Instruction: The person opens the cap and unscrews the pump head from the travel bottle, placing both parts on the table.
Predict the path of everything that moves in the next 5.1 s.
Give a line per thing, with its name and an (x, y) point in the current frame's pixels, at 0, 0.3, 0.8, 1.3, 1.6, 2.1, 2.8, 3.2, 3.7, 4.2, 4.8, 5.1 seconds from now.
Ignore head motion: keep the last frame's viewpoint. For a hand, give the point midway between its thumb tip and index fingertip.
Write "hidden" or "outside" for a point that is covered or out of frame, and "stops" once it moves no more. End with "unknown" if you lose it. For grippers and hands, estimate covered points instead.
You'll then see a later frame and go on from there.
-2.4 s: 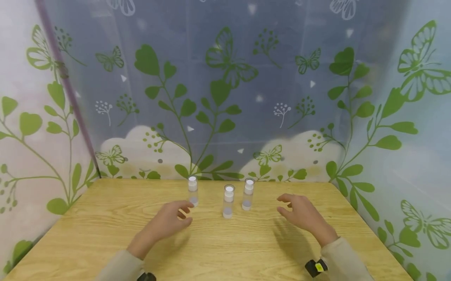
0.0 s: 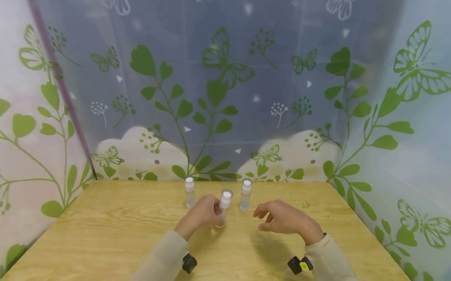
clear travel bottle: (221, 215) (215, 220) (209, 228) (208, 234) (207, 234) (208, 235) (208, 235) (211, 236) (212, 236) (212, 239) (213, 242) (213, 243)
clear plastic cap: (226, 196) (224, 200) (224, 217) (226, 225) (226, 224) (227, 225) (228, 227) (230, 229) (231, 229) (231, 232) (233, 236) (232, 237)
white pump head: (225, 200) (222, 204) (221, 219) (222, 227) (221, 227) (223, 228) (223, 230) (226, 231) (226, 230) (226, 234) (228, 238) (227, 238)
left hand: (220, 216) (216, 220) (209, 231) (206, 236) (206, 235) (206, 236) (207, 235) (208, 237) (210, 238) (212, 241) stops
right hand: (254, 220) (253, 220) (254, 221) (253, 223) (251, 225) (250, 225) (247, 223) (240, 222) (230, 225) (228, 229) (223, 234) (223, 234)

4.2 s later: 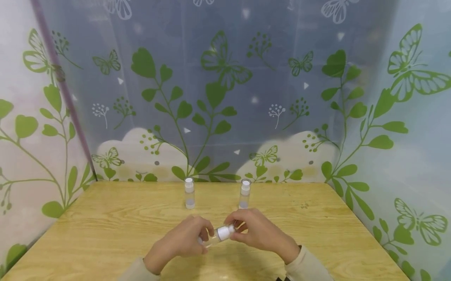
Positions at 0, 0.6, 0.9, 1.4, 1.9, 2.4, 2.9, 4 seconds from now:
clear travel bottle: (211, 238) (212, 241) (212, 242) (212, 246) (210, 247) (210, 247) (200, 242) (198, 238)
clear plastic cap: (230, 230) (231, 235) (231, 236) (232, 242) (230, 243) (230, 241) (237, 234) (245, 229)
white pump head: (225, 233) (227, 236) (226, 237) (227, 243) (224, 244) (224, 243) (213, 238) (212, 234)
left hand: (211, 240) (212, 241) (211, 242) (211, 246) (208, 246) (207, 246) (198, 243) (196, 239)
right hand: (227, 228) (222, 233) (222, 233) (223, 238) (222, 240) (222, 238) (235, 231) (241, 227)

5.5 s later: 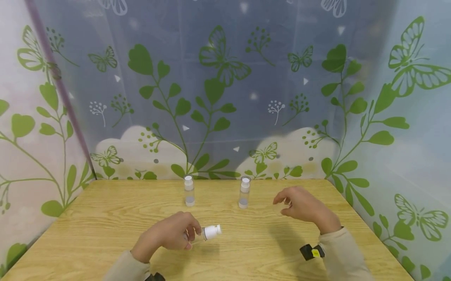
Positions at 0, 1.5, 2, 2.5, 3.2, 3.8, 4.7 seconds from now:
clear travel bottle: (198, 236) (198, 237) (199, 237) (199, 236) (200, 236) (200, 237) (211, 241)
clear plastic cap: (285, 206) hidden hidden hidden (294, 211) stops
white pump head: (212, 231) (212, 232) (213, 232) (213, 232) (214, 232) (214, 233) (226, 236)
left hand: (196, 237) (197, 237) (197, 238) (198, 238) (198, 238) (199, 238) (208, 241)
right hand: (274, 205) (291, 204) (290, 206) (289, 208) (289, 208) (274, 198) (230, 229)

